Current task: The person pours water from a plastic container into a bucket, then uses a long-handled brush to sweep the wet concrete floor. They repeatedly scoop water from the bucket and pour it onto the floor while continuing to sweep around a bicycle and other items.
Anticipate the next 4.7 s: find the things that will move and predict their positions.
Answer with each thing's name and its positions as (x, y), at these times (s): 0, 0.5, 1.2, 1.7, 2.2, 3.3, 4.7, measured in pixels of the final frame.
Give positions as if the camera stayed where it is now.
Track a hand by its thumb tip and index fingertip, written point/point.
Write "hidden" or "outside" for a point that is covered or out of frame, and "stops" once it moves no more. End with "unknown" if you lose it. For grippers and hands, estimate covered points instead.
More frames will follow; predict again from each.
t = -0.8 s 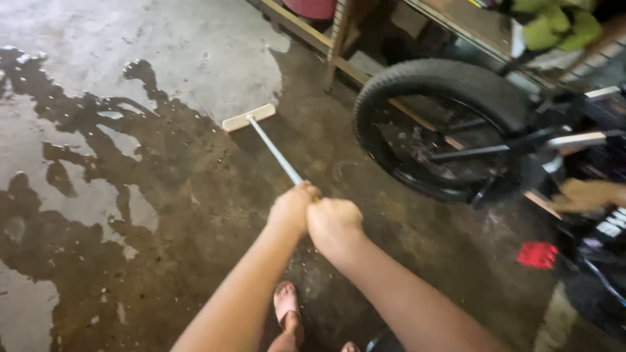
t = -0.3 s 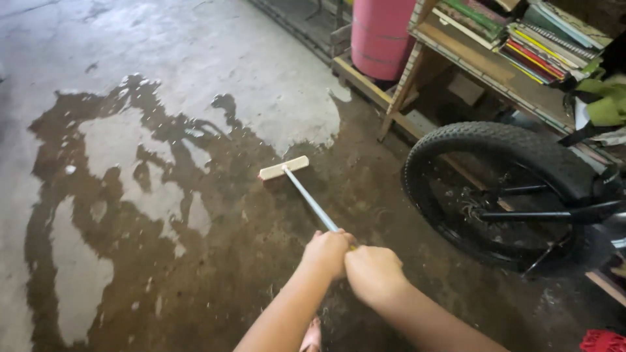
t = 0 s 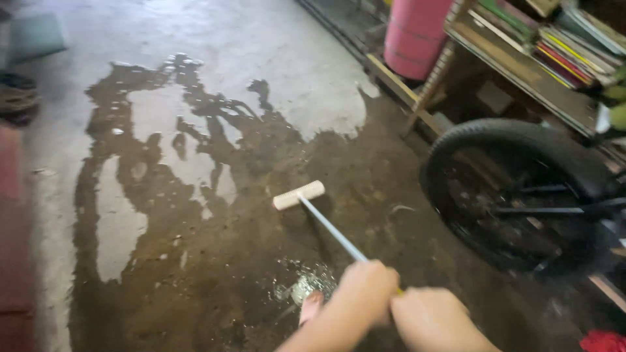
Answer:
long-handled floor brush: (326, 223) (253, 171) (210, 222) (198, 317) (169, 245) (306, 245) (240, 31)
left hand: (384, 299)/(377, 292) (285, 224)/(291, 217) (266, 290)/(266, 277) outside (218, 306)/(227, 285) (348, 333)/(354, 301) (270, 61)/(273, 60)
right hand: (406, 317)/(411, 320) (285, 231)/(292, 240) (281, 304)/(288, 308) outside (222, 320)/(225, 321) (351, 331)/(356, 312) (266, 57)/(269, 59)

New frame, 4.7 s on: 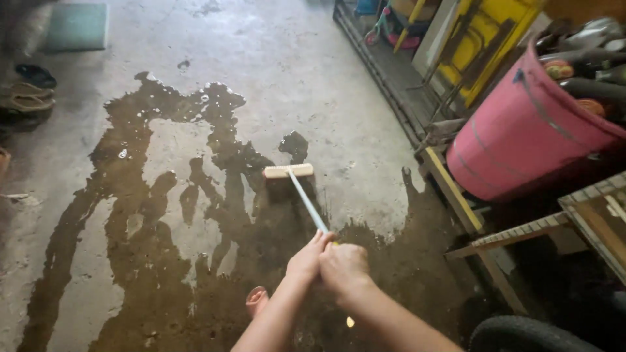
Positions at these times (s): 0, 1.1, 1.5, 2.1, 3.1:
long-handled floor brush: (303, 196) (248, 18) outside outside outside
left hand: (334, 249)/(337, 238) (267, 39)/(269, 43) (230, 12)/(219, 2) outside outside
right hand: (331, 259)/(335, 259) (268, 44)/(272, 44) outside outside outside

